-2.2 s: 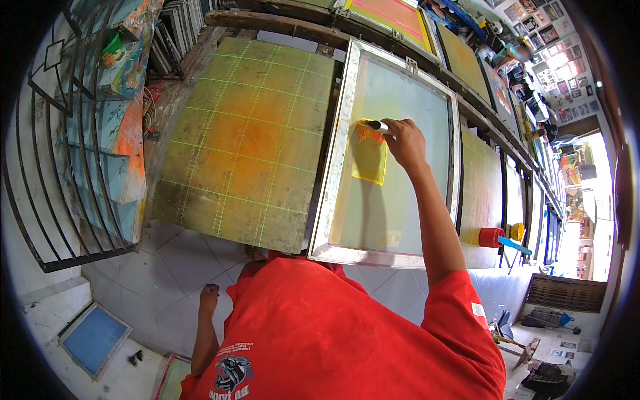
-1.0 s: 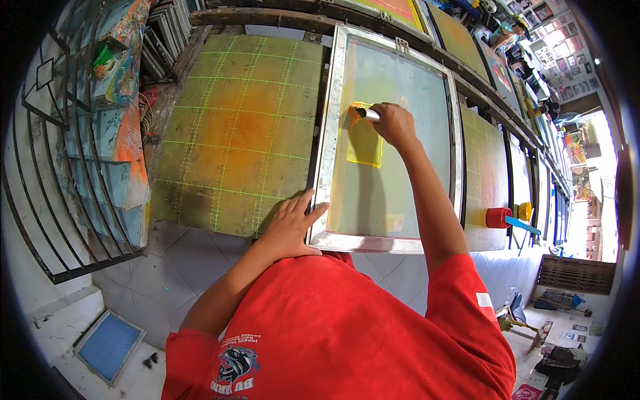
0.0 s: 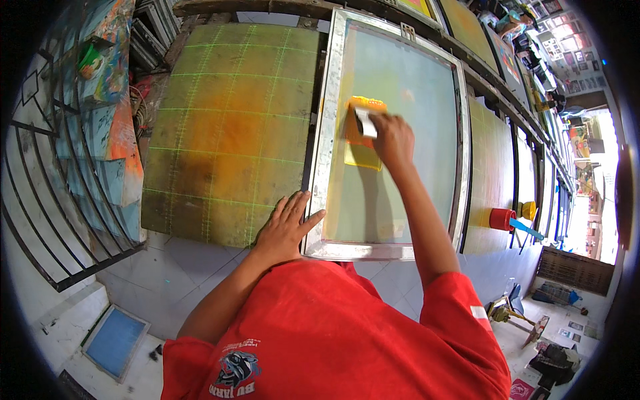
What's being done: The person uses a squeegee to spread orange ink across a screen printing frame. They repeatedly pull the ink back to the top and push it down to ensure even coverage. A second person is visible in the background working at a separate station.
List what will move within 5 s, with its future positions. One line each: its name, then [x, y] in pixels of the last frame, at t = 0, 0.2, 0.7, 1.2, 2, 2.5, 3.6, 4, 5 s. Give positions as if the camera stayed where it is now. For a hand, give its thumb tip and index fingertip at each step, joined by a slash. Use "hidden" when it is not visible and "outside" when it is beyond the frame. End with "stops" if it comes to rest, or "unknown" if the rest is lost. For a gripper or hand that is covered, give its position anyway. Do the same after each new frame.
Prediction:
metal-handled squeegee: [365, 123] [360, 144] [362, 145] [370, 112] [364, 164] [366, 157] [372, 142] [388, 93] [365, 156]
right hand: [381, 132]/[372, 120] [377, 150]/[369, 141] [378, 152]/[369, 141] [383, 118]/[376, 108] [381, 168]/[370, 157] [378, 163]/[370, 153] [388, 150]/[375, 140] [397, 106]/[396, 96] [382, 164]/[372, 154]

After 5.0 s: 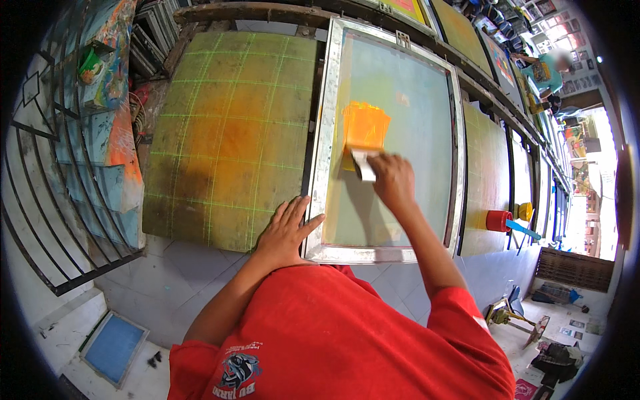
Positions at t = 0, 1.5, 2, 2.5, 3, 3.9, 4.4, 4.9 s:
metal-handled squeegee: [364, 163] [365, 126] [361, 179] [371, 91] [363, 172] [362, 184] [371, 99] [362, 146]
right hand: [380, 170]/[371, 161] [378, 130]/[374, 127] [369, 184]/[366, 177] [385, 99]/[380, 93] [377, 178]/[372, 172] [373, 192]/[368, 181] [385, 108]/[378, 103] [379, 150]/[370, 148]

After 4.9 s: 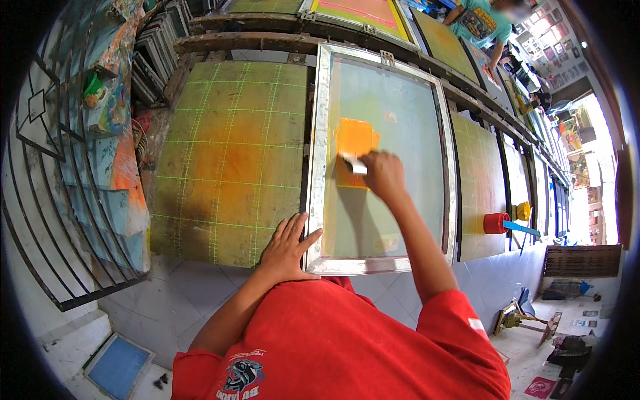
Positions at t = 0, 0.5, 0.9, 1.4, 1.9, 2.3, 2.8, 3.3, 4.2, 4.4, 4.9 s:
metal-handled squeegee: [354, 164] [355, 138] [357, 197] [358, 128] [355, 117] [358, 164] [353, 184] [359, 135] [354, 186] [355, 184] [359, 117]
right hand: [370, 167]/[362, 165] [371, 144]/[363, 140] [374, 205]/[365, 193] [371, 133]/[363, 128] [370, 123]/[363, 119] [374, 168]/[365, 163] [369, 188]/[361, 181] [375, 139]/[365, 132] [367, 190]/[363, 187] [371, 191]/[363, 183] [375, 122]/[366, 118]

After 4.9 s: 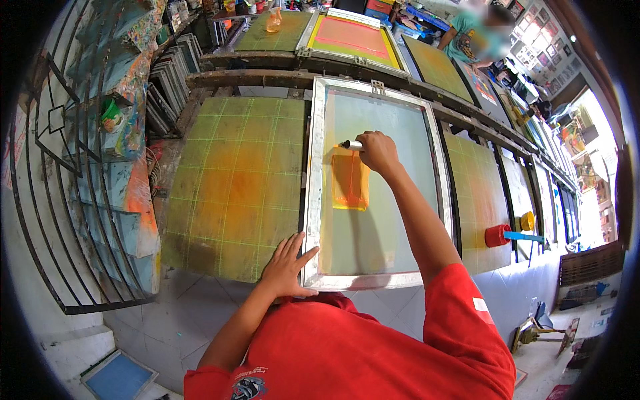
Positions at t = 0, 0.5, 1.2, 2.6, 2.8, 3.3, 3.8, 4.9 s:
metal-handled squeegee: [352, 145] [346, 155] [351, 206] [349, 210] [351, 199] [349, 192] [348, 200] [351, 171]
right hand: [366, 148]/[359, 145] [359, 161]/[355, 158] [364, 211]/[361, 208] [356, 216]/[354, 209] [365, 206]/[359, 199] [360, 199]/[357, 194] [355, 205]/[352, 198] [362, 177]/[358, 173]

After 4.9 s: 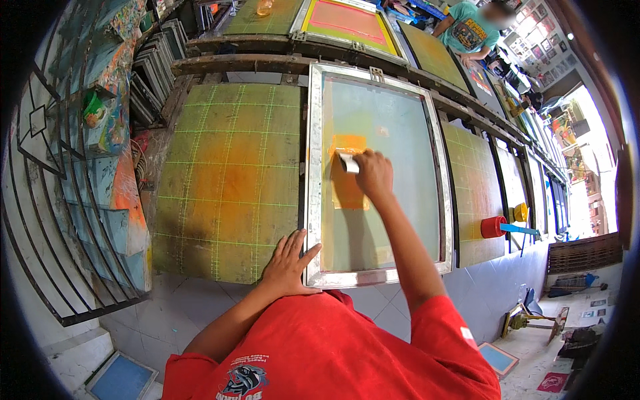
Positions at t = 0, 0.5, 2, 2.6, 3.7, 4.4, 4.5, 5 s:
metal-handled squeegee: [349, 161] [348, 143] [350, 156] [352, 185] [313, 178] [336, 160] [338, 159] [318, 172]
right hand: [361, 167]/[356, 164] [360, 150]/[355, 143] [364, 164]/[357, 157] [358, 178]/[354, 182] [299, 164]/[295, 160] [349, 163]/[345, 147] [349, 161]/[347, 145] [329, 159]/[332, 158]

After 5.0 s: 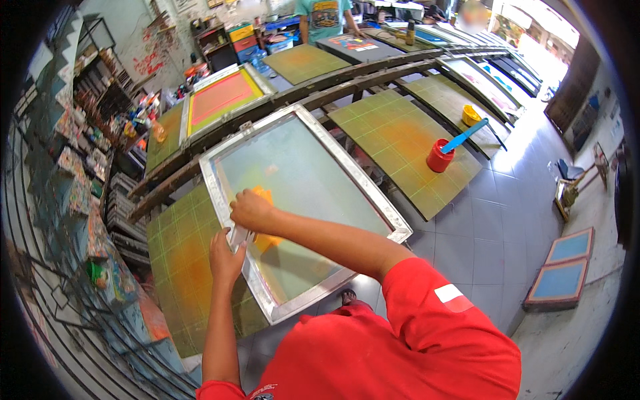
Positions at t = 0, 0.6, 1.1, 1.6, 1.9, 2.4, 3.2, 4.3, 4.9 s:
metal-handled squeegee: [240, 235] [232, 222] [206, 233] [208, 242] [208, 246] [223, 235] [233, 207] [230, 195] [217, 188]
black ink spatula: [490, 130] [490, 130] [490, 130] [484, 126] [484, 126] [515, 138] [286, 172] [266, 161] [274, 188]
left hand: [243, 246]/[229, 232] [225, 231]/[222, 228] [201, 242]/[200, 241] [204, 253]/[200, 250] [206, 257]/[201, 254] [222, 249]/[216, 244] [223, 217]/[223, 209] [221, 203]/[223, 196] [210, 197]/[210, 191]
right hand: [242, 221]/[245, 218] [391, 224]/[398, 203] [490, 156]/[498, 149] [488, 150]/[493, 140] [489, 148]/[491, 140] [511, 146]/[512, 139] [332, 176]/[324, 162] [303, 160]/[297, 151] [310, 177]/[299, 172]

